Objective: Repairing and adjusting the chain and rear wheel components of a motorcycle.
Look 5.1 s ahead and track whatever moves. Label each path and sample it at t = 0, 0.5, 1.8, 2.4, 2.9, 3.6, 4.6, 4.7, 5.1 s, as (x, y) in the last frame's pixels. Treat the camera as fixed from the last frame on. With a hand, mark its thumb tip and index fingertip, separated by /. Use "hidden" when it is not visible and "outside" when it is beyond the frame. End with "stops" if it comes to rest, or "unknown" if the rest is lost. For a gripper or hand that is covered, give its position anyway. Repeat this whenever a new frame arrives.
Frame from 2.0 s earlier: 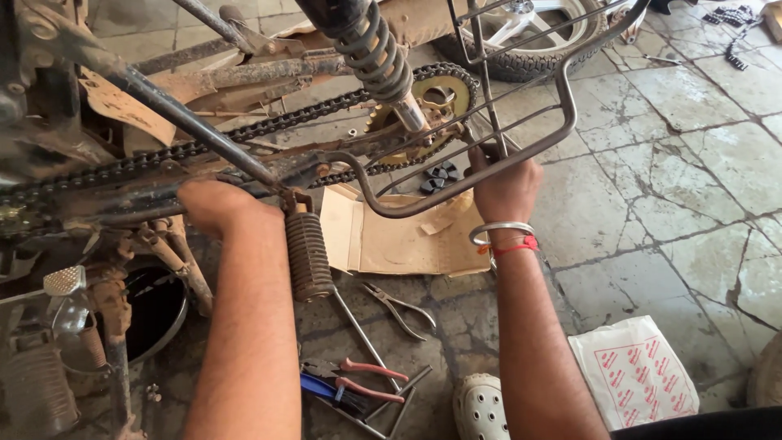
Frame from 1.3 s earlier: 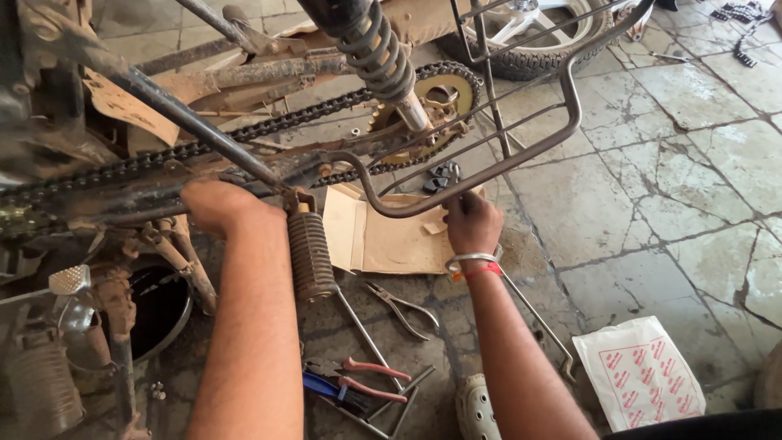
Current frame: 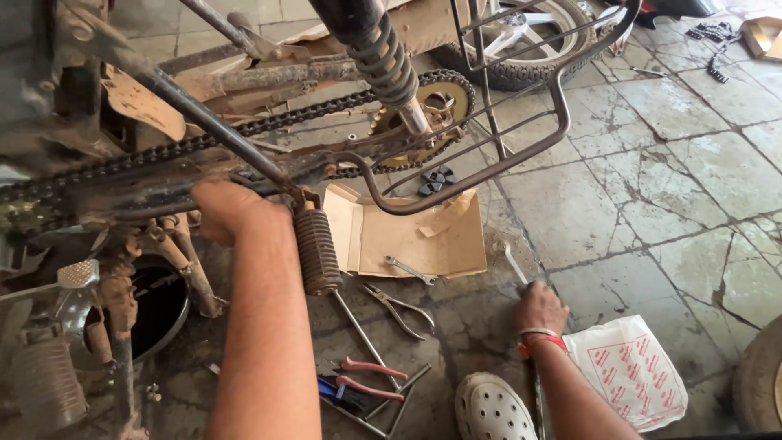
long double-ended ring spanner: (533, 297) (532, 162) (527, 127) (401, 214) (444, 201) (515, 138) (532, 138) (526, 142) (459, 214)
left hand: (213, 178)/(231, 177) (208, 182)/(227, 179) (203, 187)/(217, 181) (213, 189)/(221, 190) (215, 190)/(227, 191) (209, 187)/(219, 183) (207, 194)/(216, 193) (204, 198)/(213, 198) (209, 197)/(213, 201)
right hand: (522, 289)/(531, 291) (505, 165)/(511, 166) (500, 139)/(510, 142) (415, 208)/(396, 207) (458, 197)/(438, 211) (488, 150)/(499, 149) (541, 144)/(555, 146) (537, 154)/(549, 150) (459, 215)/(459, 225)

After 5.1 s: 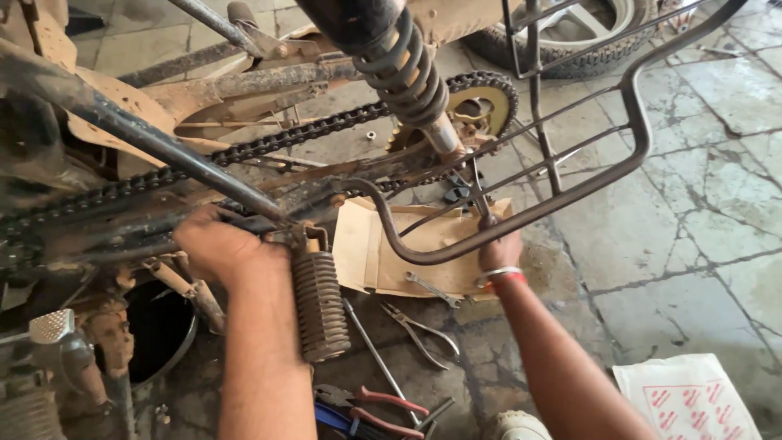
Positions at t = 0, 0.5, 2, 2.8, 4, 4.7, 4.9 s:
long double-ended ring spanner: (486, 218) (425, 223) (478, 225) (558, 162) (555, 137) (547, 137) (546, 138)
left hand: (202, 206)/(207, 210) (208, 208)/(208, 218) (192, 202)/(212, 208) (190, 202)/(195, 191) (183, 202)/(189, 194) (191, 200)/(194, 201) (191, 201)/(194, 202)
right hand: (485, 215)/(484, 226) (412, 241)/(407, 256) (487, 238)/(485, 271) (550, 166)/(596, 172) (554, 148)/(591, 126) (540, 146)/(592, 135) (536, 151)/(592, 143)

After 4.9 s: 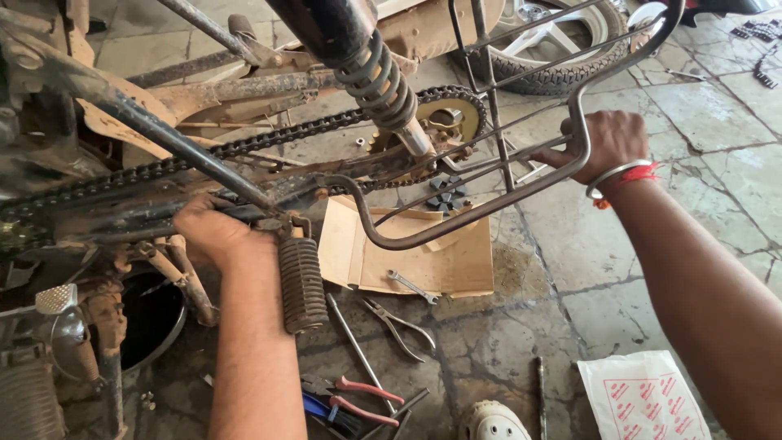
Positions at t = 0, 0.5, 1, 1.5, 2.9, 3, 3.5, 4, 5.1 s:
long double-ended ring spanner: (540, 147) (536, 164) (546, 217) (495, 332) (493, 325) (491, 325) (492, 326) (498, 330) (494, 324)
motorcycle drive chain: (263, 141) (263, 141) (263, 141) (247, 137) (254, 132) (255, 130) (254, 129) (236, 143) (242, 131)
left hand: (206, 192)/(208, 193) (206, 193)/(211, 191) (211, 184)/(222, 181) (221, 199)/(234, 193) (250, 206)/(231, 199) (245, 200)/(237, 201) (329, 199)/(317, 191) (150, 215)/(215, 191) (197, 178)/(223, 185)
right hand: (530, 159)/(583, 153) (524, 169)/(564, 171) (536, 225)/(575, 226) (499, 316)/(534, 334) (515, 295)/(526, 302) (516, 295)/(526, 301) (516, 295)/(526, 302) (510, 298)/(519, 307) (506, 273)/(515, 281)

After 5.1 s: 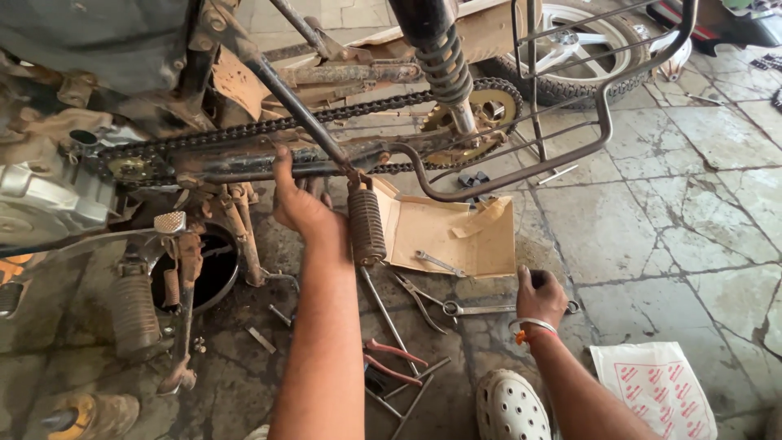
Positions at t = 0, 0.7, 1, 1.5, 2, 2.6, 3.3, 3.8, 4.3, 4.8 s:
motorcycle drive chain: (318, 117) (312, 116) (306, 124) (317, 122) (326, 128) (326, 132) (336, 124) (348, 122) (331, 127) (337, 129)
left hand: (281, 151)/(295, 162) (255, 185)/(285, 191) (251, 209)/(291, 198) (242, 232)/(284, 212) (319, 155)/(332, 170) (324, 167)/(326, 166) (308, 168)/(318, 196) (326, 162)/(303, 194) (308, 170)/(293, 163) (314, 172)/(300, 168)
right hand: (523, 267)/(530, 276) (328, 271)/(311, 287) (342, 255)/(303, 257) (346, 269)/(319, 267) (370, 288)/(361, 307) (403, 269)/(396, 279) (407, 176)/(405, 181) (349, 231)/(338, 229) (395, 216)/(376, 208) (411, 175)/(399, 172)

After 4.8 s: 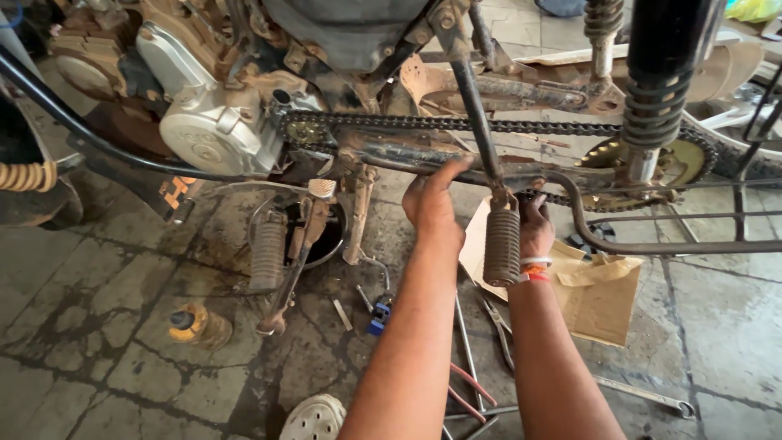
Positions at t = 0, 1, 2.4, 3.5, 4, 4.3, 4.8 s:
dark steel rod: outside outside outside outside outside outside (552, 437)
motorcycle drive chain: (489, 126) (486, 123) (482, 122) (614, 181) stops
left hand: (466, 163)/(447, 155) (463, 162)/(446, 154) (457, 158)/(442, 157) (481, 119)/(463, 122) (516, 143)/(475, 120) unknown
right hand: (542, 194)/(530, 188) (509, 213)/(498, 199) (509, 219)/(500, 209) outside outside outside (552, 439)/(549, 436)

